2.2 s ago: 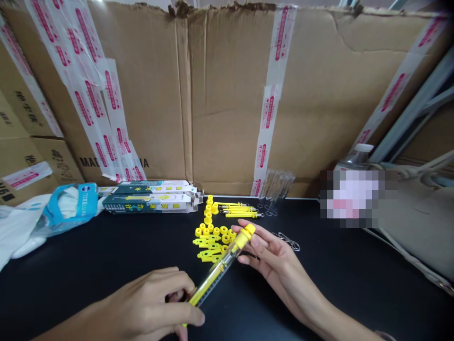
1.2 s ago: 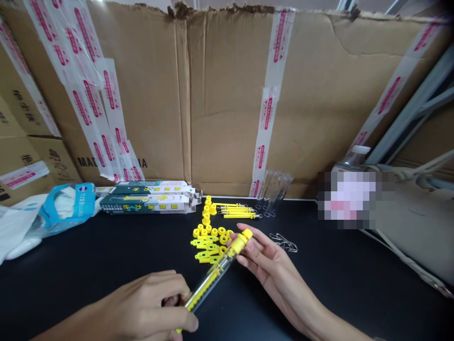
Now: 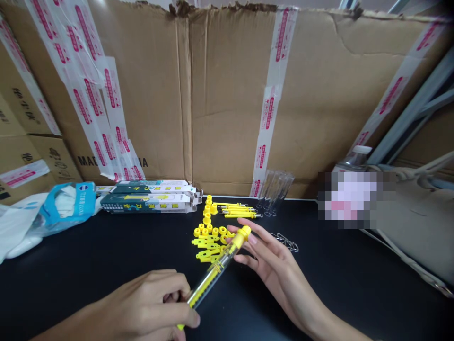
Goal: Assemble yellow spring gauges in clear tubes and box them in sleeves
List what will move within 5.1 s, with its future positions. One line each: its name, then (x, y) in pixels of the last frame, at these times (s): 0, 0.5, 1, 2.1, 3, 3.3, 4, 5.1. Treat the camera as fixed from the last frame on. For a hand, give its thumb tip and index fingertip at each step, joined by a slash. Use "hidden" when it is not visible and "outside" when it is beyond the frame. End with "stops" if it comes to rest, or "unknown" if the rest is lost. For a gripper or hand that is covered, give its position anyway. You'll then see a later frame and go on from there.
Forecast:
left hand: (186, 319)/(194, 324) (188, 326)/(195, 330) (190, 328)/(195, 332) (190, 333)/(197, 334) outside/(204, 334) (187, 304)/(210, 305) (185, 318)/(208, 339) outside/(207, 302)
right hand: (251, 234)/(241, 219) (246, 239)/(237, 219) (245, 239)/(236, 228) (244, 238)/(239, 222) (242, 238)/(235, 233) (247, 236)/(249, 240) (247, 238)/(239, 230) (245, 237)/(237, 231)

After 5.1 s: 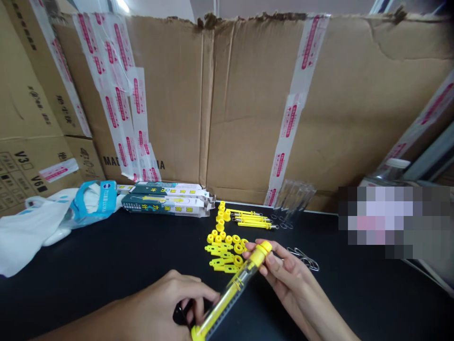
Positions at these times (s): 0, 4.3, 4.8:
yellow spring gauge in clear tube: (233, 289) (240, 262) (239, 270)
right hand: (264, 250)/(255, 243) (266, 241)/(255, 225) (267, 242)/(259, 240)

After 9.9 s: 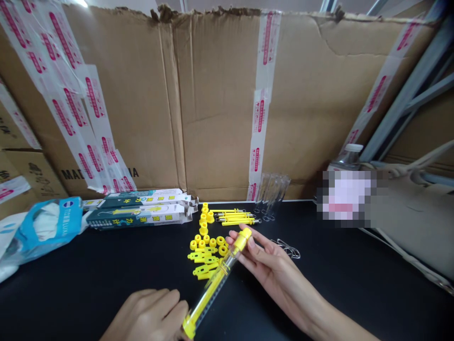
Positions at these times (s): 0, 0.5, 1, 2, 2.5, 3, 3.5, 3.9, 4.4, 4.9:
yellow spring gauge in clear tube: (218, 279) (218, 279) (218, 280) (218, 280) (219, 276) (214, 243) (210, 245) (210, 246) (209, 249) (209, 250)
right hand: (247, 237)/(240, 229) (247, 236)/(242, 236) (248, 236)/(239, 229) (248, 236)/(238, 232) (250, 236)/(242, 236) (250, 235)/(250, 228) (244, 244)/(240, 230) (242, 248)/(238, 237) (240, 252)/(236, 239) (237, 258)/(233, 241)

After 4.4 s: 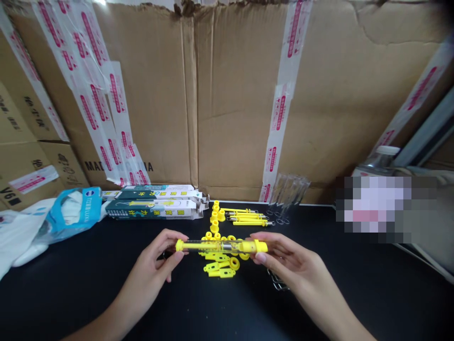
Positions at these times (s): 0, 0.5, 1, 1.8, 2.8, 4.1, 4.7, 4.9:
yellow spring gauge in clear tube: (221, 246) (221, 247) (215, 267) (184, 275) (180, 278) (183, 285) (179, 287) (173, 297)
metal wire handle loop: hidden hidden hidden (287, 268) (283, 269) (226, 305) (226, 301) (228, 294)
left hand: (188, 247)/(185, 243) (189, 248)/(188, 243) (192, 272)/(191, 264) (200, 279)/(210, 269) (204, 283)/(208, 267) (213, 298)/(207, 281) (210, 298)/(198, 294) (208, 297)/(197, 297)
right hand: (255, 252)/(250, 238) (250, 258)/(247, 240) (246, 274)/(241, 263) (281, 250)/(277, 256) (282, 261)/(279, 267) (241, 326)/(219, 285) (227, 307)/(223, 309) (228, 298)/(228, 301)

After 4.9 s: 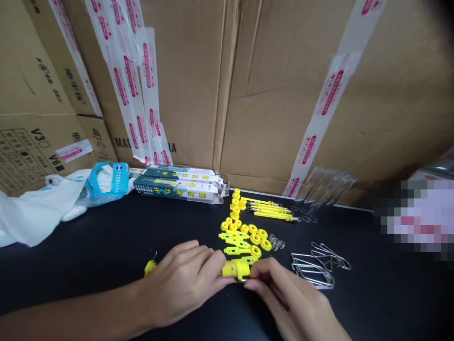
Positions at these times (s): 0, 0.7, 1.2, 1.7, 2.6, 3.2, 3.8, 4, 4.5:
yellow spring gauge in clear tube: (197, 270) (198, 262) (197, 264) (198, 265) (192, 268) (195, 272) (201, 283) stops
metal wire handle loop: (253, 278) (250, 283) (248, 284) (247, 285) (247, 293) (252, 293) (265, 305) (262, 305) (260, 300)
left hand: (234, 276)/(219, 274) (227, 267)/(227, 266) (241, 288)/(224, 268) (243, 292)/(224, 268) (242, 280)/(222, 283) (248, 287)/(229, 282) (272, 318)/(233, 301) (274, 322)/(233, 299) (264, 305)/(235, 290)
right hand: (253, 281)/(251, 283) (251, 281)/(249, 268) (252, 283)/(248, 272) (253, 281)/(247, 275) (246, 293)/(248, 310) (257, 288)/(237, 271) (273, 295)/(251, 300) (274, 301)/(253, 306) (270, 300)/(251, 298)

